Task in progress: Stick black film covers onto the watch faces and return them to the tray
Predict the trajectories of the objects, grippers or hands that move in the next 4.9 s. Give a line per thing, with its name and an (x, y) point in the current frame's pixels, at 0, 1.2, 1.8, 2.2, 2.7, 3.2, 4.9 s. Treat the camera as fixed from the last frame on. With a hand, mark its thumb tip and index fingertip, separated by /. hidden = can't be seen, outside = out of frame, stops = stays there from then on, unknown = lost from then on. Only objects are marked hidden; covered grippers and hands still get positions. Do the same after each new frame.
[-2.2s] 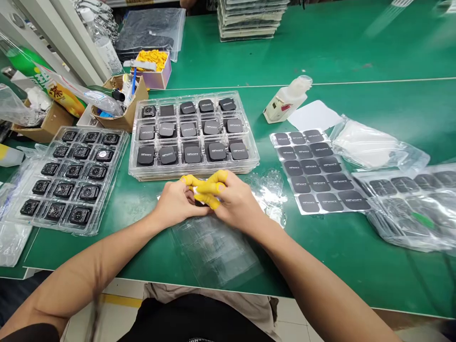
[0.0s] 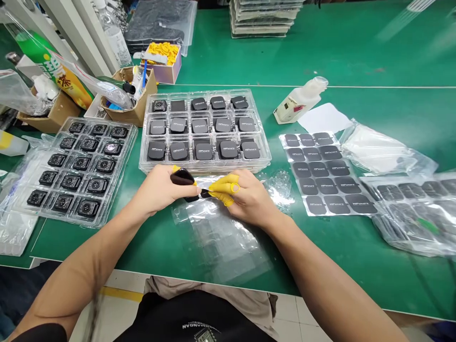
black square smartwatch body: (182, 178) (207, 192) (214, 190) (215, 192) (215, 193) (215, 193) (175, 104)
black film cover with logo: (206, 193) (229, 183) (225, 194) (217, 194) (217, 195) (216, 194) (175, 104)
left hand: (202, 193)/(193, 190) (218, 209)/(211, 183) (225, 207)/(220, 183) (223, 207)/(211, 200) (221, 206)/(204, 202) (223, 206)/(209, 202) (155, 114)/(153, 106)
right hand: (216, 190)/(209, 192) (234, 184)/(236, 180) (226, 190)/(230, 187) (220, 190)/(225, 188) (219, 190)/(223, 189) (219, 188)/(224, 188) (220, 192)/(216, 195)

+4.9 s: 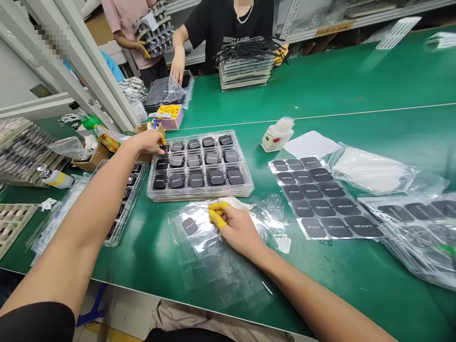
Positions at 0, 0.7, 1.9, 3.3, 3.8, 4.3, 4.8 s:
black square smartwatch body: (163, 149) (201, 210) (196, 212) (198, 210) (193, 214) (190, 214) (199, 212)
small white wiping cloth: (237, 203) (237, 203) (237, 203) (237, 203) (191, 207) (189, 210) (199, 215)
left hand: (164, 154)/(163, 148) (209, 226)/(202, 215) (203, 227)/(202, 212) (206, 224)/(202, 204) (203, 224)/(201, 210) (202, 223)/(201, 206) (203, 225)/(203, 207)
right hand: (211, 214)/(208, 217) (220, 188)/(219, 184) (197, 205)/(199, 197) (247, 204)/(250, 205) (200, 211)/(194, 210) stops

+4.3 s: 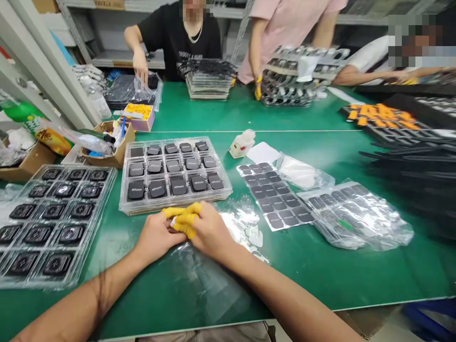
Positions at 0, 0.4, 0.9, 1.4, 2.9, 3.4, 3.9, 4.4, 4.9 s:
black square smartwatch body: (175, 226) (180, 224) (171, 218) (163, 214) (170, 218) (172, 222) (173, 225) stops
small white wiping cloth: (174, 222) (184, 226) (211, 212) hidden (206, 221) stops
black film cover with logo: hidden hidden (186, 232) hidden hidden (181, 222) (176, 224) stops
left hand: (190, 235)/(185, 216) (191, 237)/(187, 216) (189, 227)/(177, 203) (185, 223)/(172, 198) (188, 223)/(178, 204) (191, 232)/(186, 214) (190, 232)/(182, 233) (189, 232)/(187, 215) (189, 233)/(187, 214)
right hand: (187, 222)/(182, 222) (188, 220)/(184, 219) (201, 209)/(203, 204) (185, 224)/(185, 213) unknown

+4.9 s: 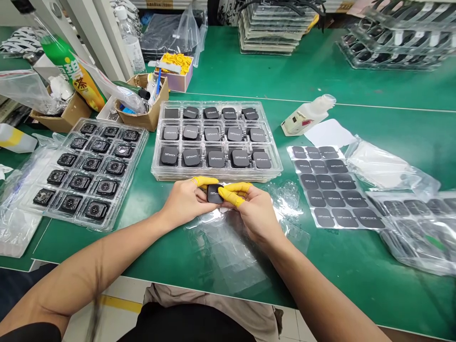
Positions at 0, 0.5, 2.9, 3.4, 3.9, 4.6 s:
black square smartwatch body: (214, 194) (221, 192) (205, 116) (205, 116) (205, 116) hidden
black square smartwatch body: (96, 210) (96, 210) (96, 210) (88, 215) (173, 174) (255, 151)
black square smartwatch body: (70, 203) (70, 203) (70, 203) (100, 199) (133, 194) (234, 152)
black film cover with logo: (215, 194) (219, 192) (205, 116) (205, 116) (205, 116) hidden
clear plastic tray of watches: (90, 170) (90, 170) (82, 173) (72, 177) (76, 191) (215, 130)
left hand: (217, 207)/(216, 187) (220, 211)/(219, 188) (64, 212)/(54, 230) (16, 199)/(4, 204) outside unknown

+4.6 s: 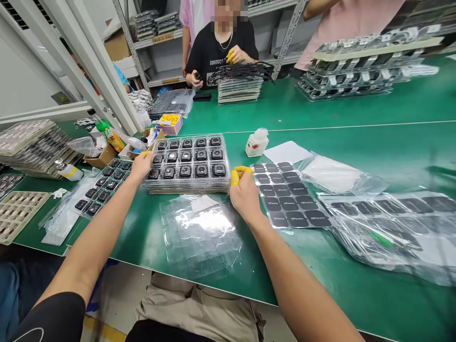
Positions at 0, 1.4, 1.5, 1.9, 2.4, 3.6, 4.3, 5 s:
black square smartwatch body: (219, 170) (189, 199) (193, 198) (196, 198) hidden (196, 198) (197, 202) (175, 178)
small white wiping cloth: (203, 203) (203, 203) (203, 203) (203, 203) (189, 195) (227, 160) stops
clear sheet of black film covers: (286, 194) (286, 194) (286, 194) (286, 194) (286, 194) (286, 194) (285, 187) (220, 214)
right hand: (234, 174)/(233, 176) (192, 199)/(193, 202) (199, 194)/(202, 198) (209, 204)/(212, 200) (191, 196)/(193, 195) (277, 167)/(286, 164) (303, 180)/(306, 179) unknown

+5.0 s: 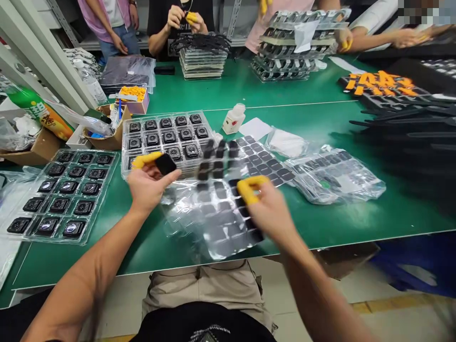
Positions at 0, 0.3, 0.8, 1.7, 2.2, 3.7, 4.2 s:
black square smartwatch body: (165, 164) (192, 185) (199, 194) (200, 196) (199, 195) (208, 147) (209, 149)
black film cover with logo: hidden (208, 235) (208, 229) (201, 193) (199, 192) (208, 147) (208, 149)
clear sheet of black film covers: (215, 194) (190, 214) (185, 210) (183, 203) stops
left hand: (182, 172)/(162, 158) (202, 195)/(185, 179) (207, 207)/(198, 189) (207, 206)/(199, 190) (206, 205)/(198, 193) (205, 211)/(207, 212) (190, 155)/(188, 150)

